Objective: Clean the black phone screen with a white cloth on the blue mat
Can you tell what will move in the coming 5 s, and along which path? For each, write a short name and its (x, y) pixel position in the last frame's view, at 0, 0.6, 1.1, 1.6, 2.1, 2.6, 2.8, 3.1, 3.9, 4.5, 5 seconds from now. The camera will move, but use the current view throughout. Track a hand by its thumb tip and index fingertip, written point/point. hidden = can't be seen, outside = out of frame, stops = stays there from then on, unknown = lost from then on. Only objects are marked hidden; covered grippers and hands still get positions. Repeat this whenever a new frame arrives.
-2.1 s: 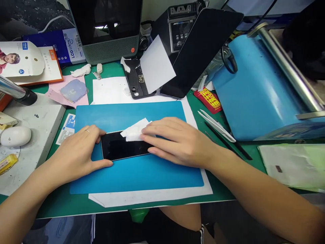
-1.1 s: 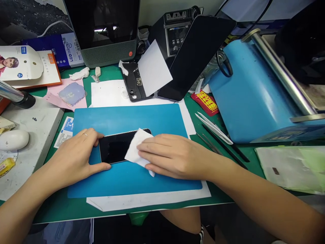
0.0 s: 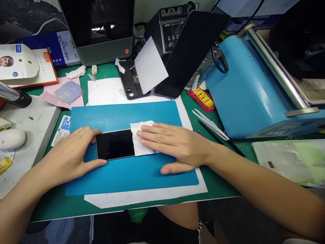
white cleaning cloth: (143, 138) (144, 137) (144, 143) (142, 138) (141, 140) (138, 147) (134, 137) (131, 142) (111, 141) (99, 142) (103, 146)
left hand: (107, 159)/(101, 136) (107, 158)/(101, 134) (108, 158)/(101, 134) (108, 158)/(101, 135) (107, 158)/(100, 135) (107, 159)/(100, 136) (108, 158)/(101, 136) (107, 159)/(100, 137) (102, 157)/(102, 130) (82, 141)/(90, 130) (88, 137)/(96, 134)
right hand: (157, 171)/(138, 141) (156, 166)/(142, 143) (154, 176)/(140, 147) (151, 172)/(139, 146) (147, 170)/(138, 151) (148, 178)/(136, 154) (144, 175)/(130, 144) (141, 174)/(127, 150) (122, 190)/(107, 147) (104, 195)/(92, 146) (105, 206)/(93, 154)

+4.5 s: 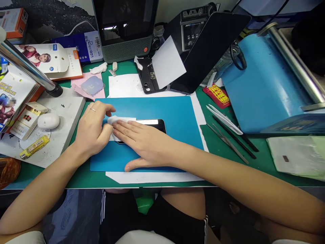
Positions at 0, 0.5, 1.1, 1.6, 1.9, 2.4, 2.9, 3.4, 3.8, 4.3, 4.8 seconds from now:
white cleaning cloth: (119, 127) (122, 131) (156, 134) (162, 126) (159, 121) (126, 118) (125, 130) (149, 136) (164, 137) (169, 140) (176, 139)
left hand: (106, 124)/(113, 115) (111, 121)/(118, 120) (131, 138)/(125, 119) (130, 143)/(126, 120) (130, 143)/(126, 120) (125, 156)/(123, 111) (125, 152)/(124, 120) (128, 141)/(125, 120) (131, 150)/(123, 119) (129, 146)/(123, 119) (127, 145)/(122, 122)
right hand: (123, 171)/(112, 131) (124, 181)/(113, 138) (164, 185)/(151, 138) (168, 170)/(158, 127) (164, 164)/(153, 120) (125, 171)/(114, 125) (122, 190)/(112, 141) (153, 192)/(142, 141) (169, 187)/(162, 141) (174, 162)/(168, 145) (181, 140)/(169, 143)

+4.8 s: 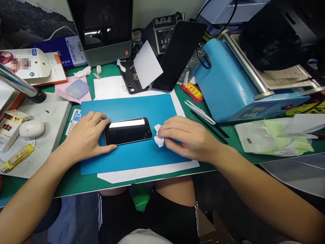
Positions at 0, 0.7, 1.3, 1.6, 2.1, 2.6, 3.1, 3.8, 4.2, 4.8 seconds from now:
white cleaning cloth: (159, 136) (125, 111) (126, 117) stops
black smartphone: (128, 131) (128, 137) (126, 137) (130, 139) (132, 148) (133, 152) (133, 155) stops
left hand: (117, 146)/(110, 125) (115, 150)/(109, 130) (121, 150)/(118, 124) (130, 164)/(123, 125) (136, 176)/(132, 127) (139, 178)/(135, 132) (140, 177)/(136, 133) stops
right hand: (164, 136)/(154, 139) (132, 113)/(125, 116) (122, 154)/(115, 120) (127, 150)/(117, 127) (129, 162)/(120, 139) (132, 163)/(123, 145) (132, 164)/(124, 152) (132, 163)/(129, 156) (132, 162)/(130, 154) (133, 160)/(130, 155)

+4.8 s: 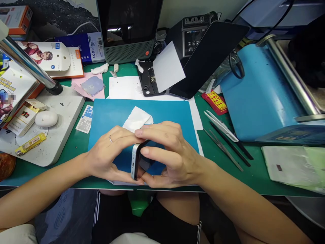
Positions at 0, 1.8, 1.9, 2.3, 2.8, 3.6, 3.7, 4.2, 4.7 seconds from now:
white cleaning cloth: (138, 119) (138, 119) (138, 119) (138, 119) (138, 119) (153, 115) (161, 112) (166, 110) (167, 131)
black smartphone: (141, 161) (146, 151) (145, 147) (146, 144) (151, 148) (147, 147) (146, 147) (143, 144) (141, 142)
clear glass screen protector: hidden hidden hidden (160, 99) (144, 106) stops
left hand: (147, 187)/(152, 139) (144, 182)/(143, 137) (142, 176)/(139, 133) (135, 161)/(132, 131) (136, 164)/(136, 136) (128, 158)/(127, 138) (128, 157)/(127, 137) (125, 154)/(124, 133) (123, 149)/(122, 129)

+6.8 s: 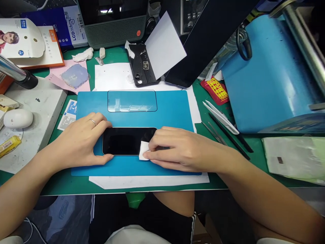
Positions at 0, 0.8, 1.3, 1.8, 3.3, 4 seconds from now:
white cleaning cloth: (144, 150) (156, 142) (145, 145) (144, 148) (143, 149) (144, 154)
right hand: (150, 155)/(146, 157) (163, 135)/(155, 147) (150, 147)/(144, 151) (148, 151)/(144, 153) (149, 153)/(145, 155) (145, 153)/(153, 160)

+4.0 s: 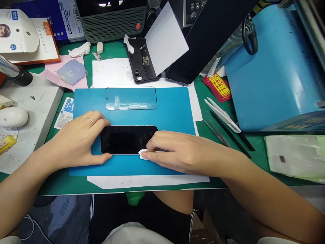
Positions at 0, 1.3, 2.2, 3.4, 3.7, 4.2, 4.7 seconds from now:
white cleaning cloth: (143, 154) (140, 148) (138, 152) (109, 150) (110, 149) (111, 148) (112, 146)
left hand: (111, 151)/(110, 128) (111, 151)/(109, 128) (111, 151)/(108, 130) (108, 151)/(106, 137) stops
right hand: (144, 152)/(152, 159) (146, 157)/(137, 150) (144, 153)/(139, 152) (112, 151)/(113, 150) (113, 150)/(114, 151) (113, 149)/(114, 150) (114, 147)/(114, 147)

